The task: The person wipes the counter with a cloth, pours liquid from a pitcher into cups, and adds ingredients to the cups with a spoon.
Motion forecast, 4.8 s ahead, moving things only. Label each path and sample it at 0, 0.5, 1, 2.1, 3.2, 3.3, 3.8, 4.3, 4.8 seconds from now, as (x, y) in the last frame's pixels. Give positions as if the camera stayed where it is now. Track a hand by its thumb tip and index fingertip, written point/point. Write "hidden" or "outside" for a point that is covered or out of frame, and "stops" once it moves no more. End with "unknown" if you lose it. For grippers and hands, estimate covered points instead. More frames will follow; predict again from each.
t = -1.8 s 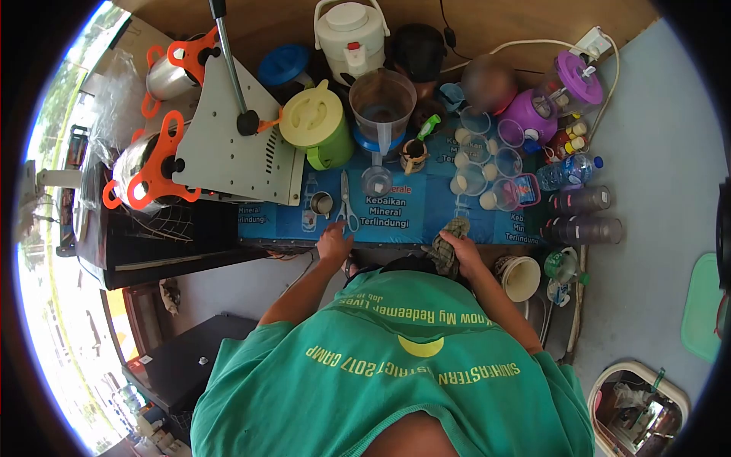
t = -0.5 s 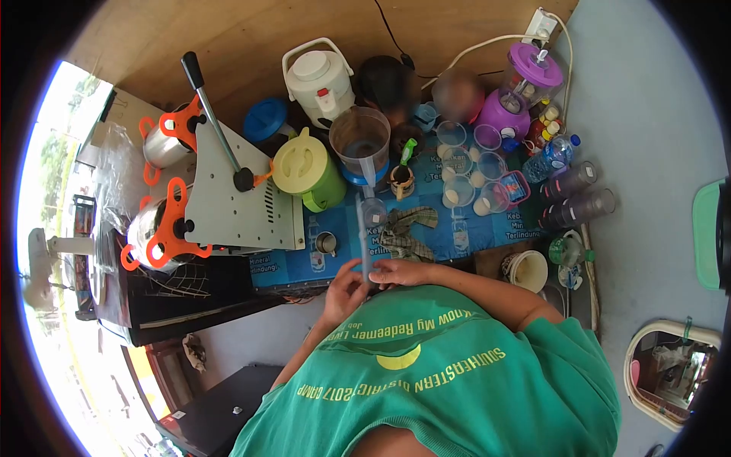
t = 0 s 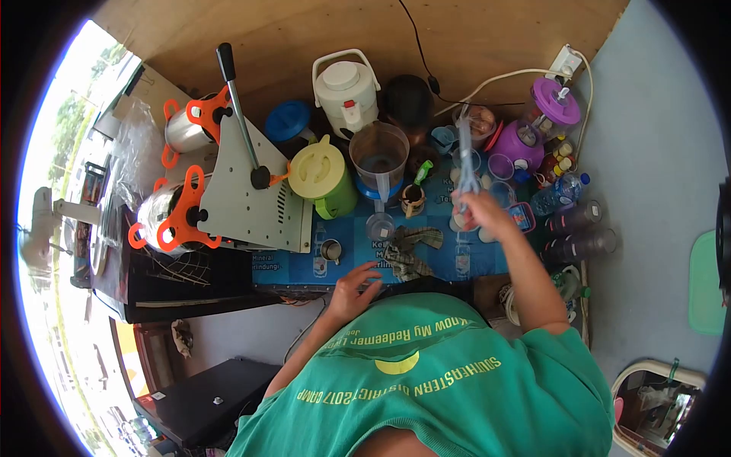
light blue scissors: (466, 169) (468, 136) (451, 136) (440, 133) stops
gray-green cloth: (410, 251) (410, 251) (410, 251) (410, 251) (410, 251) (410, 251) (410, 251) (411, 256) (356, 282)
small metal can: (331, 249) (331, 249) (331, 249) (350, 228) (327, 245) stops
green pitcher with pale yellow lid: (324, 181) (324, 181) (324, 181) (324, 181) (321, 187) (321, 190) (319, 208) (318, 224) (318, 231)
left hand: (378, 284)/(378, 273) (349, 321)/(345, 312) (341, 347)/(338, 340) (355, 245)/(344, 233) (329, 200)/(331, 207) (329, 204)/(331, 211) (325, 226)/(330, 232) (324, 245)/(329, 252) (321, 254)/(326, 264)
right hand: (461, 192)/(455, 197) (471, 138)/(480, 148) (449, 129)/(456, 135) (457, 179)/(457, 180) (444, 280)/(441, 277) (440, 280)/(438, 279) (417, 277)/(420, 270) (404, 267)/(410, 250) (356, 272)/(359, 264)

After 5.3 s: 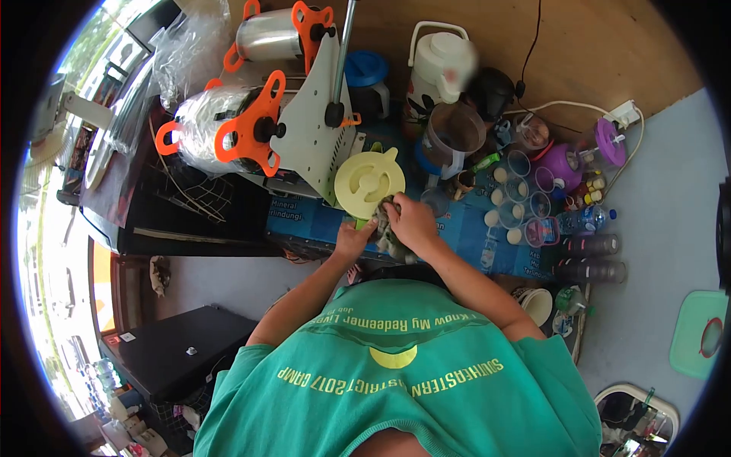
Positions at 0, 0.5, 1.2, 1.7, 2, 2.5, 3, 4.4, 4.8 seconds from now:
gray-green cloth: (389, 232) (399, 230) (398, 202) (393, 202) (391, 206) (390, 217) (392, 219) (423, 242) (426, 239)
green pitcher with pale yellow lid: (370, 189) (369, 188) (366, 187) (366, 187) (366, 188) (368, 187) (368, 187) (354, 222) (352, 227)
left hand: (377, 216)/(373, 225) (376, 215)/(372, 223) (379, 218)/(373, 230) (378, 216)/(373, 228) (378, 216)/(371, 227) (376, 217)/(372, 229) (373, 217)/(372, 231) (340, 262)/(342, 260) (332, 265)/(335, 262)
right hand: (388, 201)/(396, 202) (391, 191)/(404, 193) (398, 173)/(410, 174) (386, 176)/(399, 170) (382, 187)/(389, 178) (376, 198)/(381, 191) (376, 198)/(383, 191) (434, 248)/(436, 241) (423, 273)/(426, 264)

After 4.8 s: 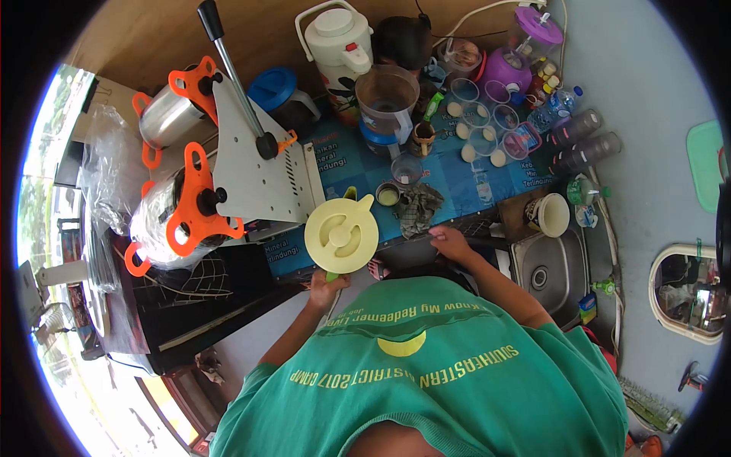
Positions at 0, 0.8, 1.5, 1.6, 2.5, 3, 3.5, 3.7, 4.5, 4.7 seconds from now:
green pitcher with pale yellow lid: (343, 235) (427, 253) (494, 194) (496, 192) (493, 193) (489, 193) (489, 192) (490, 193) (512, 185) (524, 188)
left hand: (344, 280)/(345, 275) (428, 304)/(431, 295) (484, 234)/(484, 237) (486, 226)/(487, 228) (483, 216)/(481, 220) (478, 215)/(476, 217) (479, 212)/(477, 215) (479, 211)/(477, 214) (500, 216)/(499, 219) (513, 212)/(511, 214)
right hand: (432, 238)/(431, 229) (494, 239)/(490, 233) (553, 264)/(551, 261) (555, 269)/(553, 267) (535, 311)/(538, 318) (520, 327)/(530, 330) (522, 319)/(529, 324) (520, 321)/(527, 325) (523, 316)/(522, 321) (523, 316)/(522, 321)

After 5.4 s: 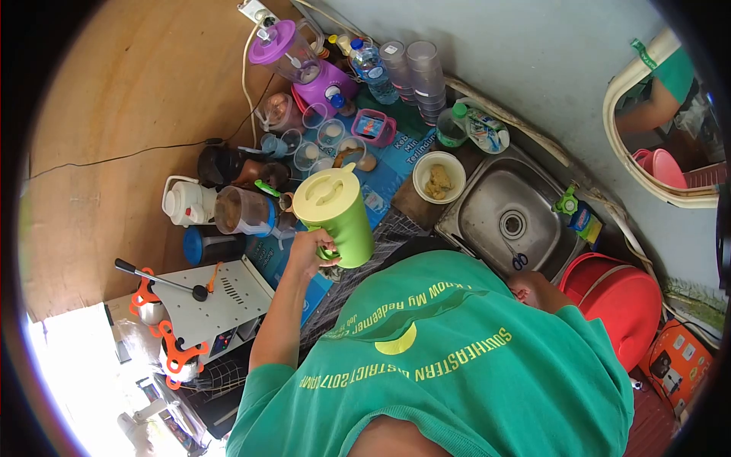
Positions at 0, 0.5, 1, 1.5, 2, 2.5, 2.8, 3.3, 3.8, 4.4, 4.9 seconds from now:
green pitcher with pale yellow lid: (335, 215) (330, 220) (332, 223) (315, 219) (300, 216) (302, 220) (300, 222) (299, 223) (299, 220) (293, 201) (303, 194)
left hand: (328, 234)/(327, 238) (323, 239)/(324, 243) (325, 241)/(325, 246) (308, 251)/(311, 251) (288, 230)/(288, 233) (290, 228)/(288, 232) (288, 228)/(286, 233) (288, 228)/(285, 233) (292, 243)/(293, 245) (278, 223)/(279, 228) (286, 200)/(285, 202)
right hand: (506, 289)/(511, 289) (499, 287)/(507, 287) (500, 291)/(504, 293) (501, 286)/(505, 288) (498, 283)/(505, 285) (498, 284)/(506, 285) (497, 283)/(505, 285) (496, 284)/(503, 286) (496, 283)/(503, 286) (493, 279)/(501, 281) (492, 289)/(503, 290)

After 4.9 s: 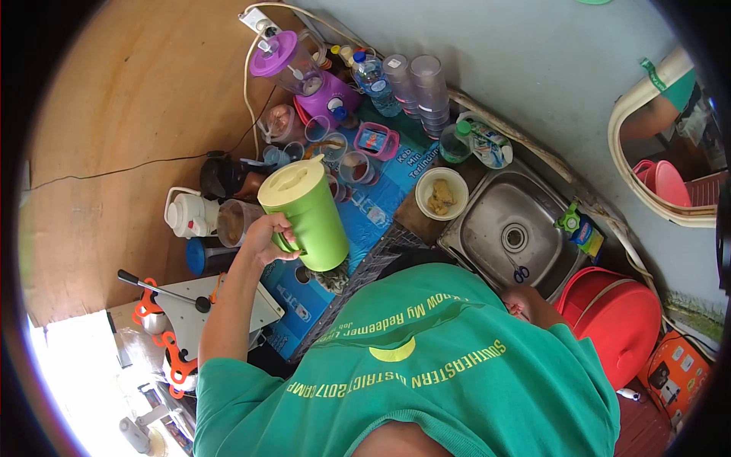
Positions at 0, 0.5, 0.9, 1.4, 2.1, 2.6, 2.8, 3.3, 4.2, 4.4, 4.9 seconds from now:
green pitcher with pale yellow lid: (306, 214) (306, 217) (306, 217) (304, 217) (283, 209) (280, 208) (282, 210) (284, 211) stops
left hand: (288, 220)/(288, 221) (289, 221)/(287, 222) (290, 220)/(289, 221) (287, 220)/(291, 223) (264, 231)/(266, 230) (256, 211)/(245, 221) (258, 206)/(246, 217) (260, 201)/(250, 212) (260, 192)/(254, 209) stops

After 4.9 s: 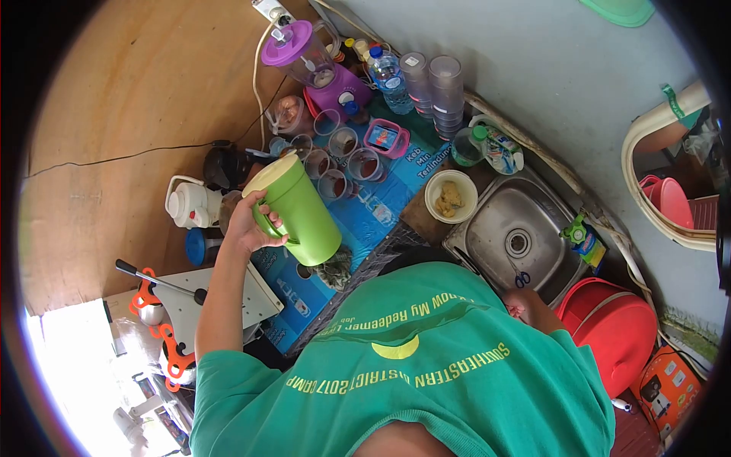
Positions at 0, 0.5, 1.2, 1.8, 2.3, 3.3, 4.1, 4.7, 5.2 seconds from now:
green pitcher with pale yellow lid: (294, 210) (290, 206) (290, 182) (292, 188) (289, 193) (292, 194) (286, 190) (278, 236) (297, 255)
left hand: (266, 187)/(260, 208) (272, 220)/(270, 230) (265, 179)/(251, 186) (268, 174)/(254, 183) (268, 171)/(251, 185) (270, 171)/(254, 183) (263, 195)/(250, 206) (262, 262)/(265, 268) (285, 267)/(284, 276)
right hand: (494, 303)/(504, 306) (495, 304)/(505, 306) (492, 305)/(506, 307) (493, 306)/(505, 310) (492, 306)/(504, 310) (495, 311)/(489, 313) (497, 312)/(501, 312) (498, 302)/(501, 305) (498, 302)/(502, 302)

